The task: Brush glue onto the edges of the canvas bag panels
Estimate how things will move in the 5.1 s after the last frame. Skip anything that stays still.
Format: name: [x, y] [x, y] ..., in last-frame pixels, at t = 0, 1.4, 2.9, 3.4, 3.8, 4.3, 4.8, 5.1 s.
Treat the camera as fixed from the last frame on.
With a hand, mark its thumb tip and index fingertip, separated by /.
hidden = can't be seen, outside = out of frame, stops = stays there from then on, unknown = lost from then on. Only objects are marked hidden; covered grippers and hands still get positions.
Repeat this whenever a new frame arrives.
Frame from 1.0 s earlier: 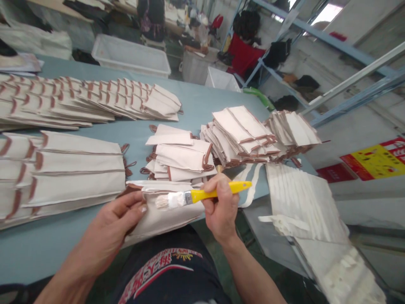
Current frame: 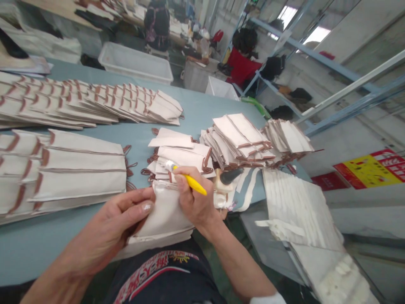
yellow-handled glue brush: [185, 177] [190, 207] [187, 172] [202, 165] [199, 208] [208, 205] [191, 203] [196, 196]
brown-trimmed canvas bag panel: [163, 215] [145, 203] [167, 212] [167, 208] [167, 227] [161, 217] [144, 200] [157, 201]
left hand: [159, 199]/[158, 205] [138, 231]/[149, 239] [161, 216]/[165, 200] [158, 218]/[163, 226] [165, 222]/[157, 222] [148, 219]/[151, 228] [135, 224]/[141, 232] [140, 222]/[146, 226]
right hand: [177, 175]/[169, 177] [195, 183]/[188, 209] [183, 172]/[174, 170] [202, 161]/[192, 162] [202, 203]/[188, 215] [209, 196]/[194, 204] [204, 185]/[191, 209] [203, 179]/[193, 202]

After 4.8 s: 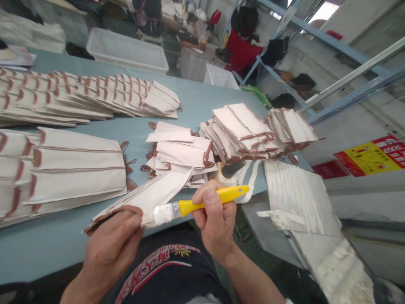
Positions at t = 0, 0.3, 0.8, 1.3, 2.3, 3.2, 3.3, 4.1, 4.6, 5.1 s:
yellow-handled glue brush: [195, 204] [199, 196] [217, 183] [225, 184] [213, 212] [212, 223] [212, 224] [257, 177] [223, 179] [226, 175]
brown-trimmed canvas bag panel: [144, 199] [158, 199] [161, 207] [155, 180] [156, 204] [146, 196] [145, 197] [114, 128] [94, 183] [88, 184]
left hand: [136, 224]/[143, 232] [142, 221]/[148, 225] [142, 200]/[143, 196] [141, 176]/[142, 170] [143, 194]/[145, 186] [134, 225]/[141, 239] [134, 224]/[141, 237] [90, 124]/[107, 133] [65, 190]/[69, 184] [81, 197]/[78, 179]
right hand: [208, 185]/[194, 209] [208, 178]/[196, 201] [230, 166]/[221, 181] [246, 170]/[228, 184] [201, 227]/[186, 214] unknown

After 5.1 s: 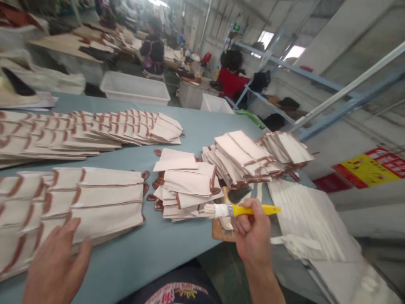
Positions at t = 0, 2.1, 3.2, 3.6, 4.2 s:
yellow-handled glue brush: [242, 210] [183, 264] [213, 247] [224, 246] [210, 255]
brown-trimmed canvas bag panel: [176, 160] [147, 251] [177, 260] [181, 264] [181, 265]
left hand: [94, 237]/[92, 217] [136, 302]/[155, 273] unknown
right hand: [257, 195]/[246, 209] [158, 287]/[142, 284] [195, 271]/[190, 262] [203, 274]/[200, 263] outside/[186, 284]

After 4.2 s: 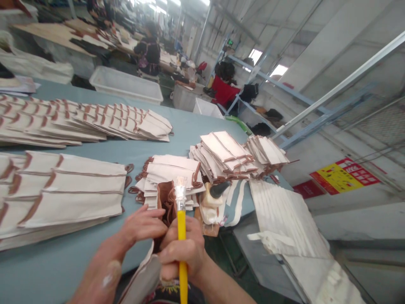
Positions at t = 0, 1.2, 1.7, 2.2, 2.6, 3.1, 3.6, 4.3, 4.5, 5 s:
yellow-handled glue brush: [182, 236] [216, 206] [207, 246] [210, 259] [206, 243] [224, 227] [203, 248] [240, 224] [232, 226] [216, 293]
brown-trimmed canvas bag panel: [155, 253] [166, 254] [162, 261] [163, 271] [166, 267] [171, 246] [163, 256] [181, 249] [174, 239] [161, 225]
right hand: [120, 293]/[155, 263] [237, 194]/[210, 206] [206, 252]/[183, 258] [199, 262]/[177, 266] [193, 243]/[180, 251] [232, 224]/[212, 231] [203, 266]/[187, 257] [242, 224]/[223, 231] [238, 219]/[223, 227] [214, 283]/[195, 293]

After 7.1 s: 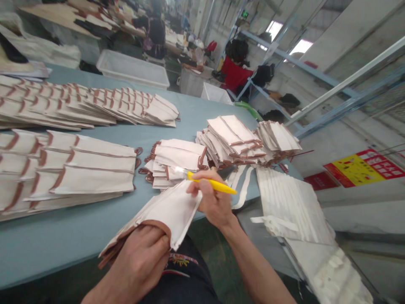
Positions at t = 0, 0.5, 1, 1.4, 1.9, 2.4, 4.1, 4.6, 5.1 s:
yellow-handled glue brush: [202, 180] [183, 184] [192, 191] [191, 190] [184, 196] [205, 191] [203, 202] [196, 209] [188, 216]
brown-trimmed canvas bag panel: [165, 215] [153, 225] [165, 217] [172, 230] [170, 230] [171, 225] [146, 191] [149, 192] [152, 193]
left hand: [161, 239]/[168, 257] [144, 262]/[161, 248] [160, 223]/[160, 211] [165, 226]/[165, 208] [154, 232]/[160, 208] [153, 225]/[159, 211] [137, 216]/[144, 230] [137, 216]/[145, 229] [136, 219]/[138, 238]
right hand: [197, 180]/[190, 183] [177, 187]/[165, 186] [195, 192]/[182, 190] [185, 187]/[179, 198] [173, 198]/[168, 208] [201, 188]/[186, 194] [194, 194]/[185, 205] unknown

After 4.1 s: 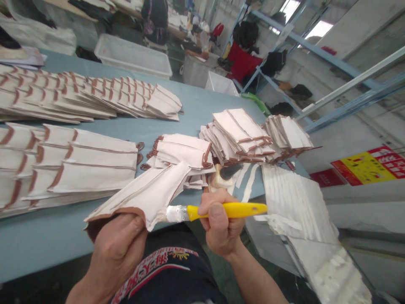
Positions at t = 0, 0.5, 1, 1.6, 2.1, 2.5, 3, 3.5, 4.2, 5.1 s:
yellow-handled glue brush: [210, 212] [202, 220] [193, 229] [196, 176] [186, 176] [184, 195] [184, 182] [192, 186] [190, 192] [174, 215]
brown-trimmed canvas bag panel: [147, 194] [150, 195] [153, 197] [150, 209] [159, 216] [160, 206] [161, 216] [162, 216] [160, 211] [159, 189]
left hand: [137, 222]/[145, 238] [138, 222]/[146, 236] [136, 226]/[138, 247] [144, 230]/[161, 238] [147, 250]/[156, 231] [157, 209]/[159, 206] [152, 210]/[158, 197] [151, 206]/[158, 195] [147, 202]/[154, 192] [156, 196]/[155, 205]

